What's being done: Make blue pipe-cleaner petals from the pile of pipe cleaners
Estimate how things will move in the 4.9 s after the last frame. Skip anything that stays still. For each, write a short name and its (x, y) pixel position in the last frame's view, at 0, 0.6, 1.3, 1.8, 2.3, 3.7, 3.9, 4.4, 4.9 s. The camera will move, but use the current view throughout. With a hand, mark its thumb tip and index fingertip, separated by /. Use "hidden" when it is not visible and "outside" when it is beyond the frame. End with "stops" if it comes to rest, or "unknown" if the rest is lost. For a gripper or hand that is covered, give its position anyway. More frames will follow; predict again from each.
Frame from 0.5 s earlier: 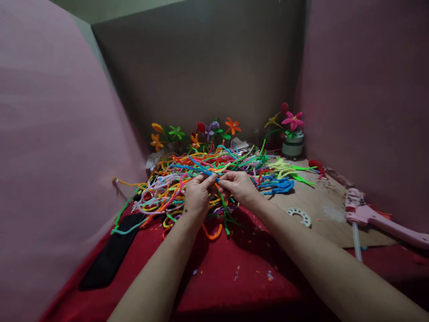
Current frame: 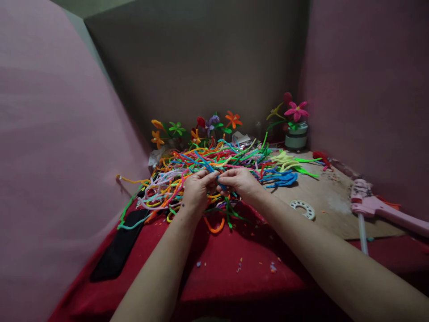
left hand: (219, 173)/(214, 177) (221, 174)/(213, 180) (217, 178)/(217, 181) (216, 180)/(219, 179) (218, 184)/(220, 188) (211, 182)/(206, 187) (212, 181)/(210, 176) (211, 183)/(208, 190) (209, 177)/(209, 180)
right hand: (218, 179)/(219, 182) (218, 181)/(219, 184) (219, 180)/(220, 182) (220, 181)/(221, 183) (219, 188)/(221, 189) (218, 183)/(214, 187) (215, 181)/(213, 183) (216, 188)/(215, 195) (216, 182)/(215, 185)

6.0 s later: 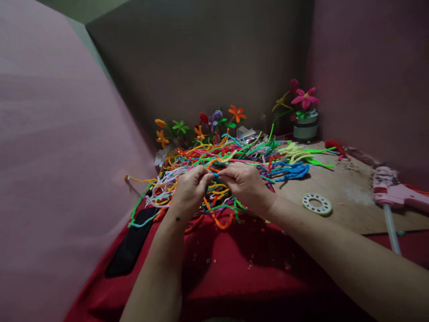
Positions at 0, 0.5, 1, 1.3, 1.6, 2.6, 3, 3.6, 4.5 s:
blue pipe cleaner: (216, 177) (217, 179) (218, 178) (218, 179) (218, 178) (217, 185) (224, 168) (233, 167) (234, 166)
left hand: (211, 175)/(211, 182) (216, 174)/(216, 179) (216, 172)/(216, 175) (213, 173)/(214, 180) (216, 173)/(217, 176) (219, 176)/(218, 185) (222, 173)/(220, 180) (239, 182)/(236, 190) (235, 184)/(240, 178)
right hand: (220, 177)/(218, 182) (222, 181)/(219, 188) (218, 181)/(219, 189) (218, 185)/(221, 194) (219, 185)/(221, 194) (218, 190)/(220, 195) (220, 173)/(222, 175) unknown

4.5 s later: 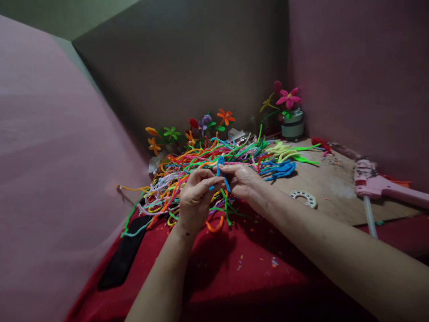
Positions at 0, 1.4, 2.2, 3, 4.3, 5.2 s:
blue pipe cleaner: (221, 170) (211, 173) (211, 174) (211, 175) (211, 171) (218, 174)
left hand: (222, 187)/(226, 181) (211, 184)/(211, 188) (211, 184)/(209, 187) (212, 185)/(212, 186) (211, 180)/(211, 183) (214, 188)/(212, 168)
right hand: (219, 167)/(220, 165) (215, 179)/(212, 185) (215, 179)/(209, 181) (216, 179)/(209, 182) (211, 176)/(209, 175) (217, 176)/(217, 177)

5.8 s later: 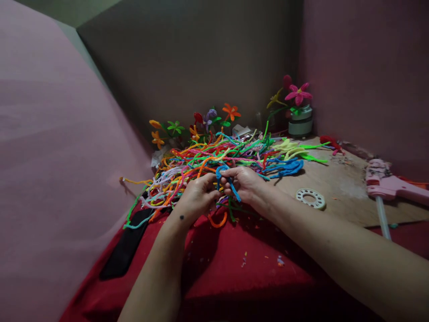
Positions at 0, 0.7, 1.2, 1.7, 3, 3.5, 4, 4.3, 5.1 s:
blue pipe cleaner: (223, 173) (222, 176) (221, 172) (223, 177) (207, 168) (210, 167) (211, 169) stops
left hand: (222, 193)/(224, 184) (216, 192)/(222, 177) (223, 180)/(220, 174) (228, 188)/(225, 171) (208, 177)/(204, 176) (215, 180)/(210, 179) (213, 181)/(210, 180) (214, 181)/(213, 177) (219, 178)/(218, 174)
right hand: (221, 175)/(223, 175) (221, 179)/(219, 176) (219, 174)/(222, 175) (219, 169)/(220, 173) (212, 180)/(220, 187) (213, 166)/(217, 168) (213, 176)/(214, 181) (214, 176)/(214, 181) (211, 169)/(215, 174)

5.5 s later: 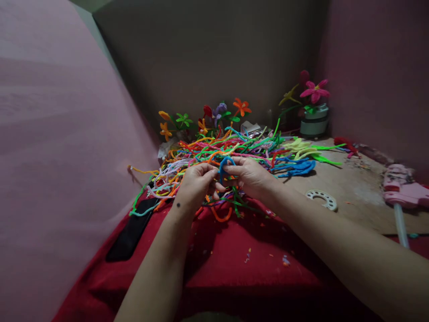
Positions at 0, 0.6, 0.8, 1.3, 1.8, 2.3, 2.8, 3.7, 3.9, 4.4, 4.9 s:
blue pipe cleaner: (225, 164) (223, 166) (223, 166) (222, 167) (228, 173) (227, 171) (228, 166) (230, 167) (230, 168) (225, 163) (220, 175)
left hand: (224, 171)/(221, 173) (213, 172)/(212, 175) (209, 172)/(210, 171) (231, 173)/(227, 172) (233, 180)/(228, 182) (232, 177)/(224, 184) (226, 169)/(220, 171) (222, 167)/(221, 167) (224, 171)/(226, 172) (225, 170)/(222, 166) (220, 169)/(221, 174)
right hand: (222, 168)/(225, 167) (221, 169)/(223, 167) (221, 169)/(223, 169) (222, 163)/(226, 169) (225, 160)/(231, 169) (225, 158)/(229, 167) (228, 156)/(232, 161) (228, 155)/(232, 161) (226, 158)/(231, 164) (220, 171)/(222, 160) (217, 183)/(216, 167)

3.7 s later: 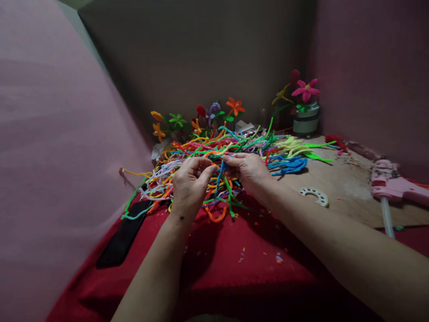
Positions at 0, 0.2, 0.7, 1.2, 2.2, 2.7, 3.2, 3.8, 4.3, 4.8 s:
blue pipe cleaner: (223, 166) (223, 168) (219, 163) (213, 175) (212, 174) (212, 168) stops
left hand: (215, 167)/(214, 167) (218, 171)/(220, 172) (218, 169)/(215, 166) (213, 169)/(214, 173) (212, 165)/(210, 173) (214, 168)/(213, 172) (216, 167)/(212, 176) (214, 168)/(211, 176) (217, 170)/(213, 178) (214, 167)/(214, 164)
right hand: (221, 155)/(226, 160) (218, 158)/(224, 163) (213, 171)/(215, 160) (210, 183)/(209, 167) (212, 180)/(217, 180) (216, 174)/(215, 175) (218, 172)/(216, 176) (217, 173)/(215, 175) (217, 181)/(217, 178) (213, 179)/(213, 183)

